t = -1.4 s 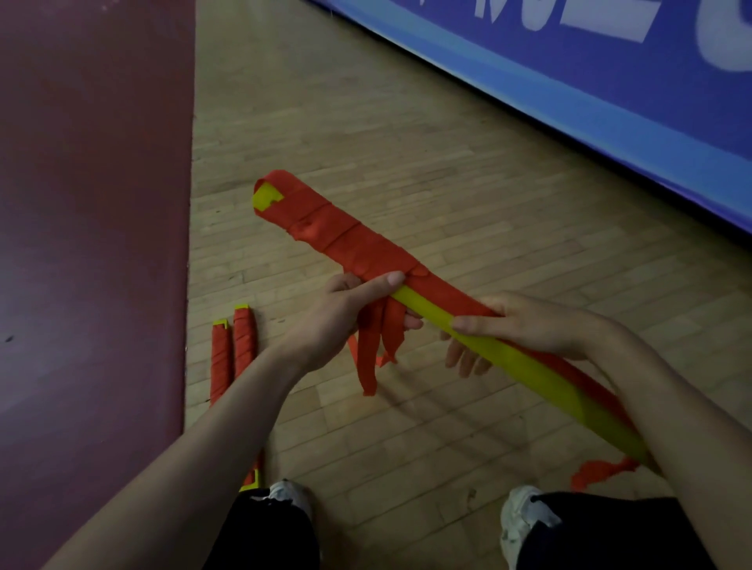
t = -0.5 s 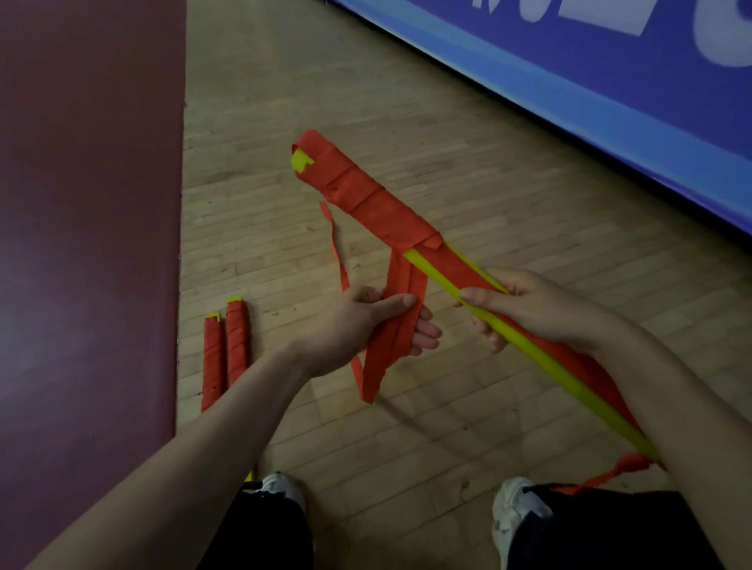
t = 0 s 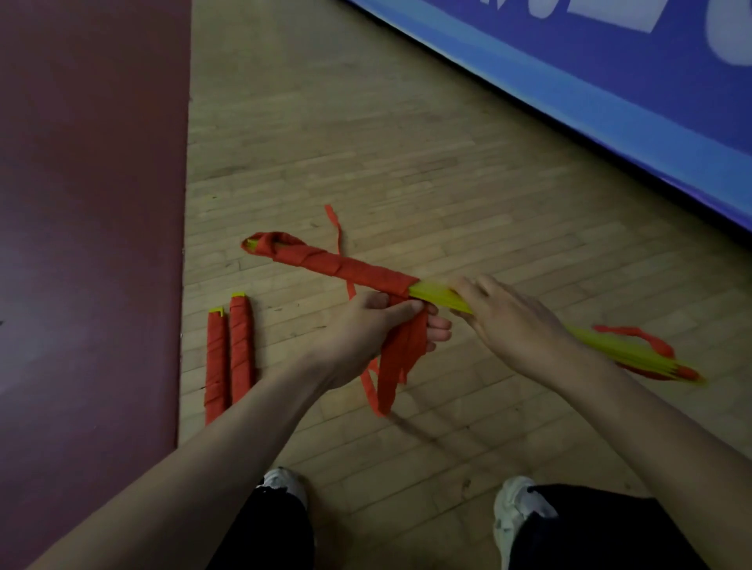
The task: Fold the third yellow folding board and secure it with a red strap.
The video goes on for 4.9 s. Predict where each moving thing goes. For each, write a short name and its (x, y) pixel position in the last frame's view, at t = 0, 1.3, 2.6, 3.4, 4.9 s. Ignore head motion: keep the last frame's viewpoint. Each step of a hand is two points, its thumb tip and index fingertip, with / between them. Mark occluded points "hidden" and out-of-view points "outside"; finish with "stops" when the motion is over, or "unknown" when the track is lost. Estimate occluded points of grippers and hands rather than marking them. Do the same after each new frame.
yellow folding board: (452, 299) (462, 270) (440, 289) (458, 262) (414, 271)
red strap: (402, 331) (398, 304) (393, 318) (407, 298) (397, 312)
left hand: (420, 306)/(438, 314) (416, 293)/(419, 283) (411, 279)/(424, 292) (426, 299)/(421, 288) (417, 277)/(424, 289)
right hand: (452, 309)/(444, 279) (476, 297)/(480, 310) (454, 308)/(437, 251) (477, 299)/(470, 309) (430, 318)/(436, 272)

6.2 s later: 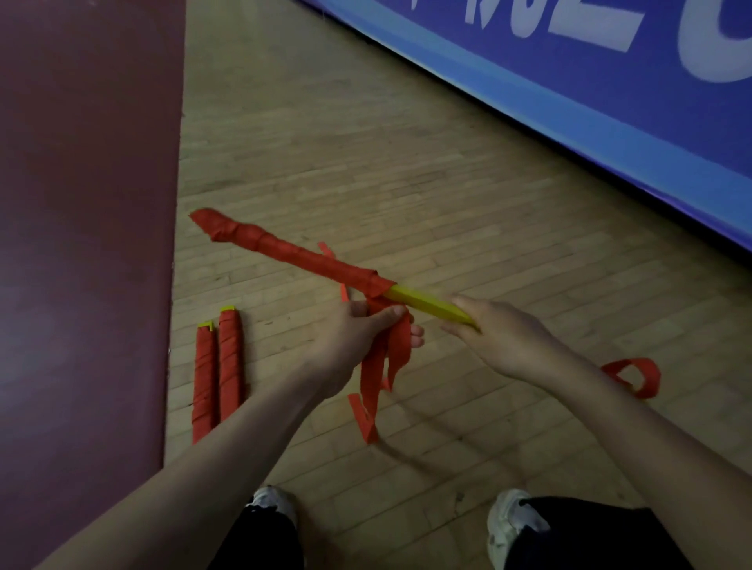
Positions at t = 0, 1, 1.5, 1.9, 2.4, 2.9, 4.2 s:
yellow folding board: (394, 293) (384, 280) (406, 277) (412, 253) (396, 294) (383, 281) (399, 267)
red strap: (385, 329) (379, 327) (377, 320) (394, 315) (393, 335) (377, 331) (393, 321)
left hand: (401, 312)/(410, 322) (401, 293)/(414, 306) (402, 282)/(414, 303) (411, 305)/(422, 316) (403, 308)/(421, 319) (397, 293)/(410, 310) (415, 313)/(425, 318)
right hand: (438, 319)/(428, 299) (428, 332)/(424, 310) (447, 314)/(440, 331) (448, 290)/(442, 300) (433, 313)/(424, 278) (414, 329)/(417, 274) (443, 317)/(446, 318)

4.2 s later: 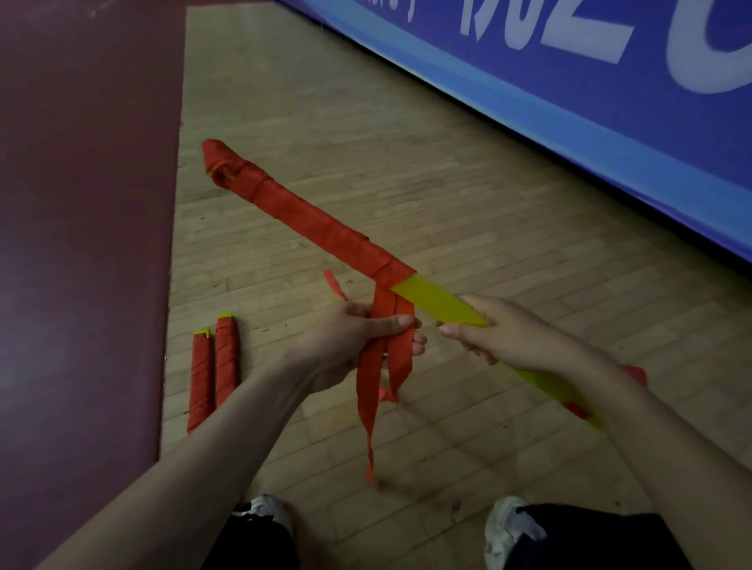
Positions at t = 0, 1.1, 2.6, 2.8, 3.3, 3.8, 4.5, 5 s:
yellow folding board: (394, 275) (380, 270) (350, 270) (352, 257) (361, 248) (367, 236) (328, 254) (346, 235)
red strap: (388, 329) (378, 331) (376, 329) (376, 328) (374, 326) (385, 320) (378, 333) (367, 320)
left hand: (410, 321)/(420, 326) (404, 290)/(416, 314) (393, 286)/(412, 305) (401, 288)/(418, 313) (398, 288)/(414, 314) (404, 309)/(415, 318) (399, 290)/(410, 308) (394, 278)/(405, 301)
right hand: (438, 325)/(440, 326) (444, 346)/(438, 342) (418, 328)/(420, 269) (427, 340)/(422, 309) (441, 337)/(438, 347) (433, 310)/(434, 318) (412, 326)/(424, 279) (439, 338)/(427, 340)

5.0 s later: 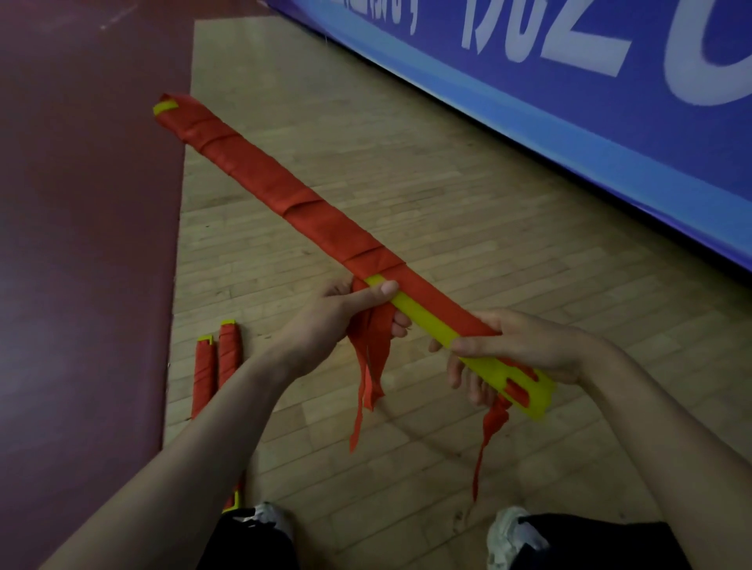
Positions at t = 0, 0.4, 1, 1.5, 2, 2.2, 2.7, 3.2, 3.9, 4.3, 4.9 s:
yellow folding board: (350, 244) (360, 240) (333, 262) (310, 267) (334, 238) (343, 236) (365, 222) (319, 262) (337, 226) (363, 203) (291, 237)
red strap: (370, 327) (369, 325) (380, 335) (379, 336) (375, 328) (374, 326) (381, 316) (385, 336) (373, 321) (382, 314) (389, 329)
left hand: (396, 286)/(407, 309) (394, 300)/(407, 307) (397, 312)/(410, 322) (393, 285)/(411, 305) (397, 285)/(412, 322) (394, 279)/(409, 315) (398, 298)/(410, 306) (403, 303)/(411, 311) (398, 291)/(404, 293) (397, 302)/(407, 304) (403, 295)/(416, 302)
right hand: (441, 345)/(429, 347) (448, 326)/(427, 323) (430, 325)/(413, 299) (428, 323)/(413, 270) (446, 354)/(430, 354) (447, 346)/(421, 344) (444, 315)/(434, 312) (455, 324)/(433, 271) (429, 342)/(421, 341) (436, 317)/(430, 307) (443, 308)/(429, 265)

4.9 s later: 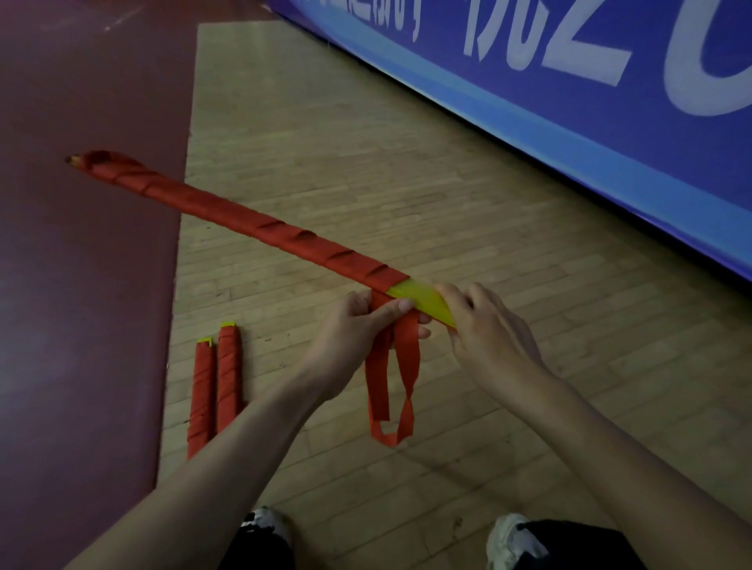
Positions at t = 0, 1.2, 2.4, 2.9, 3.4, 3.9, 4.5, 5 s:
yellow folding board: (296, 241) (338, 243) (308, 240) (313, 203) (350, 192) (296, 237) (296, 234) (333, 242)
red strap: (394, 334) (382, 338) (378, 348) (376, 334) (385, 324) (392, 343) (377, 339) (403, 364)
left hand: (407, 300)/(420, 307) (403, 292)/(417, 312) (401, 301)/(406, 311) (406, 299)/(414, 311) (402, 307)/(414, 312) (406, 316)/(419, 322) (397, 299)/(407, 309) (426, 332)/(432, 347)
right hand: (447, 314)/(433, 270) (451, 335)/(425, 320) (409, 351)/(417, 296) (425, 335)/(406, 337) (434, 305)/(434, 309) (430, 333)/(429, 311) (423, 344)/(416, 303) (418, 306)/(414, 308)

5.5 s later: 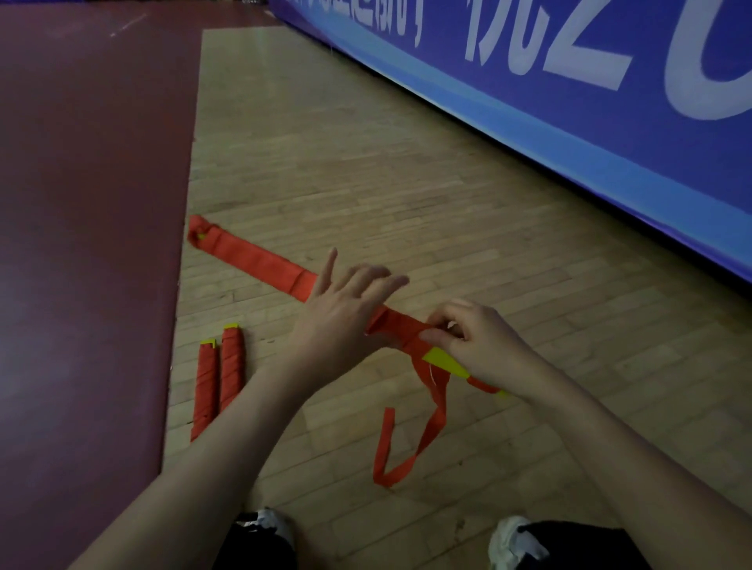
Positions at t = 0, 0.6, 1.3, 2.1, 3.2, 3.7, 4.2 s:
yellow folding board: (341, 301) (355, 351) (274, 371) (287, 380) (305, 379) (297, 379) (290, 382)
red strap: (430, 374) (444, 379) (417, 364) (434, 342) (445, 332) (428, 331) (432, 330)
left hand: (399, 343)/(401, 285) (408, 369)/(391, 359) (381, 339)/(375, 340) (389, 308)/(399, 308) (396, 326)/(396, 310) (390, 327)/(389, 322) (380, 293)/(391, 320)
right hand: (418, 330)/(420, 329) (487, 253)/(461, 331) (405, 357)/(391, 363) (407, 320)/(405, 330) (421, 313)/(420, 331) (430, 336)/(402, 336) (405, 324)/(392, 322)

